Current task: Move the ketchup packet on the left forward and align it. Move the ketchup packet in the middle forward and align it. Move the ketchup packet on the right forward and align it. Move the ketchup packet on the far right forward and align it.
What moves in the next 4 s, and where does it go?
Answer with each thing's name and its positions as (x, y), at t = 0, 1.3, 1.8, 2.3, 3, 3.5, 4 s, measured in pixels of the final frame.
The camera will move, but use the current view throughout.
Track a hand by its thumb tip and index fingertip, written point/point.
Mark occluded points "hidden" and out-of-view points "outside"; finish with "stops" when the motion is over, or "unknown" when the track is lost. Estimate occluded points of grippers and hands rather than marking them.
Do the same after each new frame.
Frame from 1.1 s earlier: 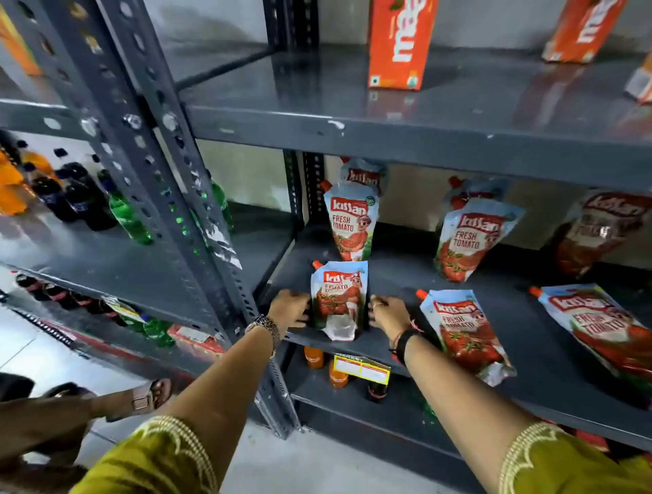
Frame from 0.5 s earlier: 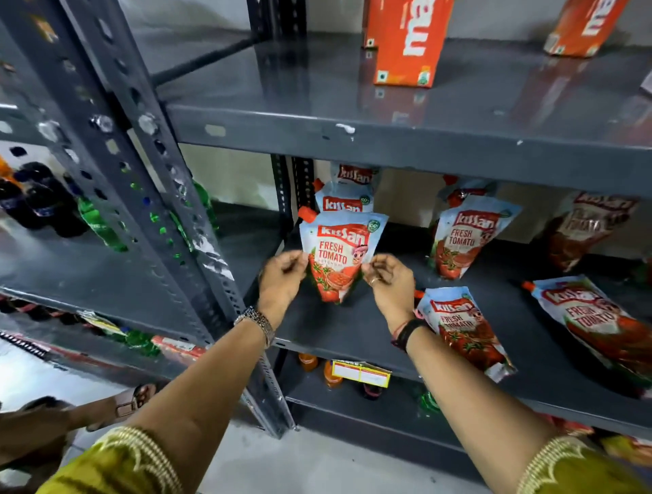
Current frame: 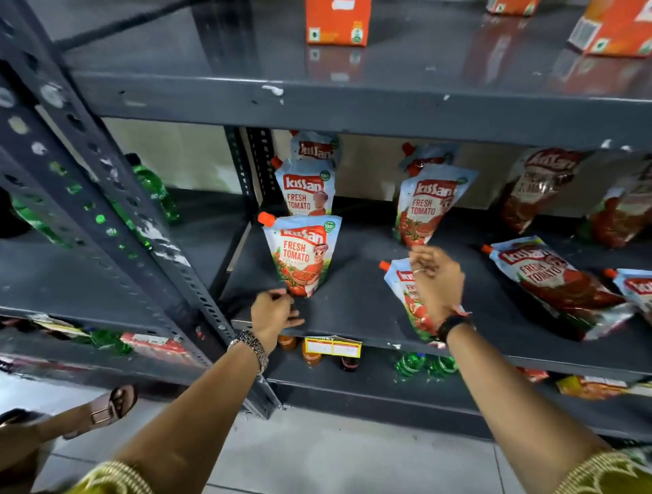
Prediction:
large Kissan ketchup pouch: (555, 285) (555, 285) (548, 286) (588, 251) (609, 258) stops
large Kissan ketchup pouch: (638, 290) (638, 290) (638, 290) (638, 290) outside outside outside
left hand: (289, 297)/(289, 295) (394, 269)/(385, 261) (533, 284)/(522, 292) (570, 266)/(576, 261) (578, 310)/(577, 310) outside outside
right hand: (415, 260)/(412, 249) (497, 273)/(497, 260) (601, 281)/(608, 290) (630, 269)/(645, 261) outside outside outside

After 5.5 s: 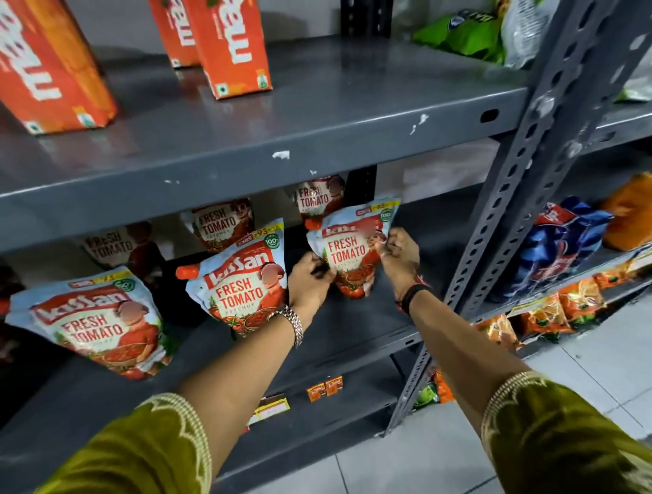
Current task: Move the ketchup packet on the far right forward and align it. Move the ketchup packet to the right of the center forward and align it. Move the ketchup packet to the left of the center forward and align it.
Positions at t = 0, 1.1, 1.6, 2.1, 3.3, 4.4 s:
large Kissan ketchup pouch: (241, 284) (241, 284) (252, 279) (270, 282) stops
left hand: (334, 270)/(327, 258) (217, 334)/(212, 317) (227, 305)/(229, 283) (53, 351)/(65, 343) outside outside
right hand: (379, 245)/(378, 236) (298, 284)/(295, 276) (286, 272)/(275, 269) (169, 337)/(179, 315) outside outside

